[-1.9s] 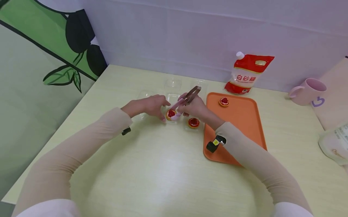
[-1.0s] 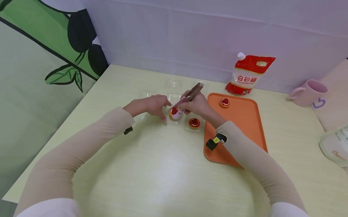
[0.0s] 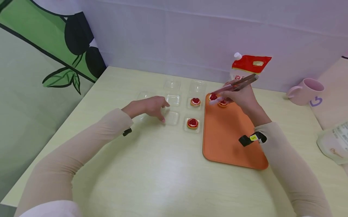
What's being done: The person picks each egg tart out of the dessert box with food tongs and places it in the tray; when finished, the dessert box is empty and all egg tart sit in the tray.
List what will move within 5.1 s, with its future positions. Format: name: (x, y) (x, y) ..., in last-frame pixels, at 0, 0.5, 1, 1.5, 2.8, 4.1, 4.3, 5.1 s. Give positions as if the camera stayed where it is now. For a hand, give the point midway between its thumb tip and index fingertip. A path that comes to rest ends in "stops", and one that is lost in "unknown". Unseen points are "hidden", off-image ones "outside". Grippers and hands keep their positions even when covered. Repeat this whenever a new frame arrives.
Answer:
pink-tipped metal food tongs: (234, 88) (254, 88) (257, 93) (258, 93) (229, 99) (208, 109) (209, 109) (237, 99)
egg tart with red topping: (214, 98) (232, 98) (238, 103) (237, 104) hidden (237, 104) stops
egg tart with red topping: (192, 124) (192, 124) (192, 124) (192, 124) (192, 124) (194, 123) (194, 123) (216, 109)
left hand: (163, 113) (162, 114) (163, 114) (163, 114) (179, 116) (185, 122) stops
right hand: (218, 89) (238, 86) (241, 90) (242, 90) (212, 102) (195, 114) (195, 114) (221, 101)

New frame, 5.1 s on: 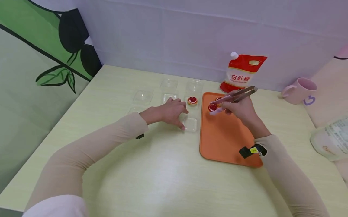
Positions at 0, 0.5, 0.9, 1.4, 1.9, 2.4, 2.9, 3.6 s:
pink-tipped metal food tongs: (234, 98) (239, 101) (238, 101) (243, 99) (241, 96) (220, 86) (209, 86) (206, 87)
egg tart with red topping: (213, 108) (220, 112) stops
left hand: (181, 121) (181, 121) (181, 121) (181, 121) (183, 107) (184, 99) stops
right hand: (217, 100) (224, 103) (224, 103) (227, 100) (223, 96) (206, 88) (197, 90) (195, 91)

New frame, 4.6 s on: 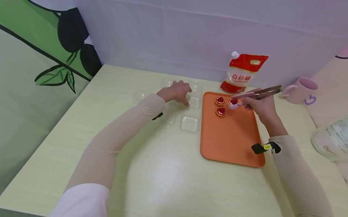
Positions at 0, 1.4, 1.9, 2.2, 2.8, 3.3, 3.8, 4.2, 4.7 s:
pink-tipped metal food tongs: (256, 95) (266, 98) (268, 94) (267, 83) (266, 85) (271, 101) (277, 122) (275, 127) (276, 129)
egg tart with red topping: (233, 102) (233, 111) stops
right hand: (239, 94) (248, 94) (261, 89) (276, 86) (264, 92) (265, 102) (270, 124) (269, 130) (268, 131)

